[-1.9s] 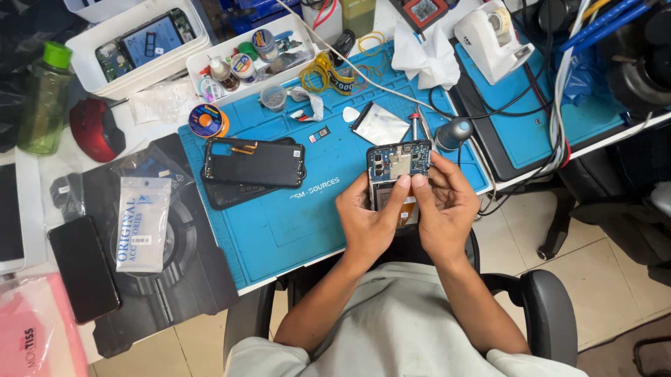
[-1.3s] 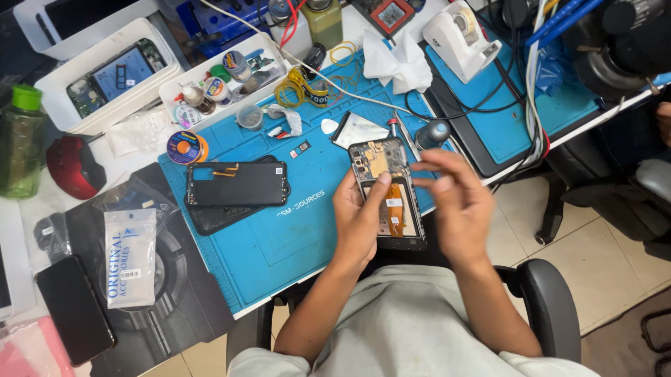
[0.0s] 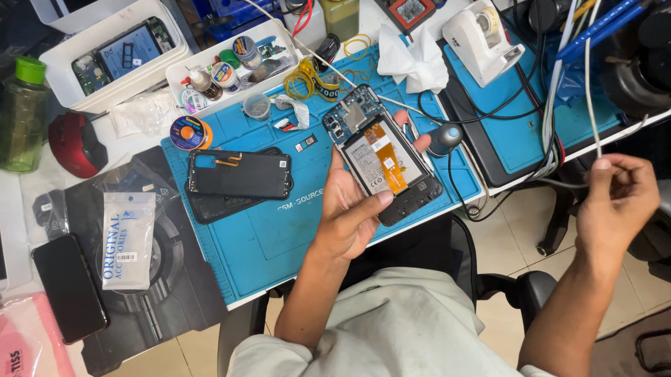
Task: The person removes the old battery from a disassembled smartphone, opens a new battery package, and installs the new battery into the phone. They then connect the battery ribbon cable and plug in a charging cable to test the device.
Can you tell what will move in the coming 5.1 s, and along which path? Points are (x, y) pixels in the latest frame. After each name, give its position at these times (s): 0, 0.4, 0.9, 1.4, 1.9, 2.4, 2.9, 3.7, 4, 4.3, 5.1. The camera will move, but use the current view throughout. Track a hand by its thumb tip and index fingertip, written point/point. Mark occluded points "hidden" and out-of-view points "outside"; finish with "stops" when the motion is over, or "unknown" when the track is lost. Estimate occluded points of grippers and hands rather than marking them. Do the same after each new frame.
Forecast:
disassembled smartphone: (381, 156) (376, 149) (367, 138) (363, 142) (360, 146) (374, 146) (375, 153) (346, 140) (336, 138) (320, 144) (328, 150)
white charging cable: (594, 131) (578, 151) (550, 196) (554, 196) (551, 191) (616, 231) (505, 236) (466, 224) (459, 214) (443, 205) (394, 243)
left hand: (395, 197)/(365, 110) (395, 191)/(363, 105) (414, 187)/(335, 109) (415, 188)/(329, 121) (414, 193)/(330, 128) (421, 190)/(347, 117) (420, 194)/(352, 117) (399, 173)/(324, 120) (391, 171)/(312, 122) (378, 174)/(299, 131) (360, 203)/(314, 141)
right hand: (596, 166)/(599, 166) (560, 173)/(563, 175) (538, 256)/(538, 255) (538, 277)/(535, 272) (540, 281)/(540, 278) (577, 217)/(582, 217) (461, 207)/(474, 209) (432, 199)/(444, 197) (424, 193)/(434, 192) (402, 188)/(411, 181) (378, 220)/(381, 209)

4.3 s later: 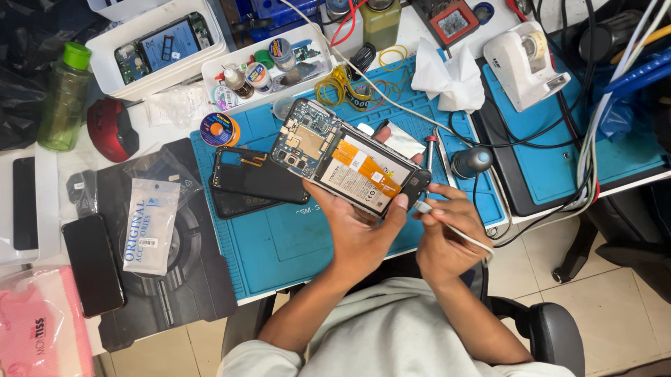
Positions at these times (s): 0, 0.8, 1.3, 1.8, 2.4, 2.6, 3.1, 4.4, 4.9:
disassembled smartphone: (350, 160) (356, 165) (363, 163) (362, 163) (355, 158) (350, 154) (340, 155) (338, 171) (338, 170)
white charging cable: (467, 238) (409, 268) (397, 267) (399, 266) (391, 256) (393, 250) (398, 234) hidden hidden
left hand: (404, 198)/(330, 144) (381, 223)/(343, 155) (379, 221)/(339, 152) (381, 221)/(335, 152) (375, 216)/(327, 148) (367, 222)/(319, 147) (349, 208)/(320, 143) (366, 221)/(316, 143) (367, 219)/(312, 144)
right hand: (425, 214)/(436, 207) (396, 242)/(401, 232) (389, 236)/(386, 234) (390, 234)/(386, 233) (389, 217)/(397, 192) (374, 220)/(385, 188) (358, 234)/(376, 185) (372, 247)/(376, 183) (378, 247)/(374, 187)

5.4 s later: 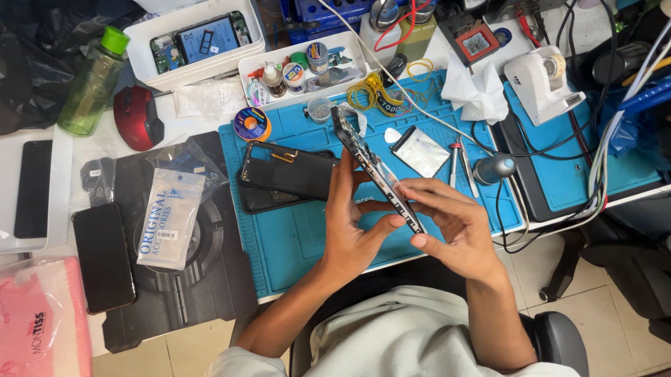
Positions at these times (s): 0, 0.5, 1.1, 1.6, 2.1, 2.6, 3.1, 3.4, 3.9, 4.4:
disassembled smartphone: (377, 171) (385, 174) (391, 178) (395, 177) (390, 174) (393, 177) (399, 178) (399, 180) (399, 179) (402, 173)
white charging cable: hidden hidden (445, 255) (443, 256) (429, 253) (427, 251) (429, 253) (429, 253) (424, 249) (421, 251)
left hand: (406, 219)/(348, 141) (406, 214)/(352, 146) (401, 212)/(360, 153) (399, 209)/(364, 154) (397, 209)/(359, 149) (392, 207)/(317, 149) (387, 206)/(381, 190) (386, 205)/(378, 196) stops
right hand: (413, 240)/(404, 189) (432, 239)/(412, 197) (446, 240)/(418, 200) (458, 236)/(416, 206) (449, 232)/(415, 218) (450, 233)/(413, 217) (456, 235)/(401, 206) (457, 237)/(400, 203) (453, 231)/(395, 194) (455, 224)/(398, 183)

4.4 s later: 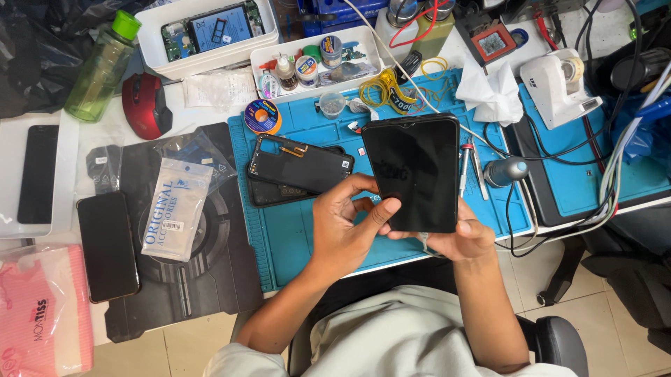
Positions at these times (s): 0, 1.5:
right hand: (465, 227)/(407, 183) (460, 207)/(402, 185)

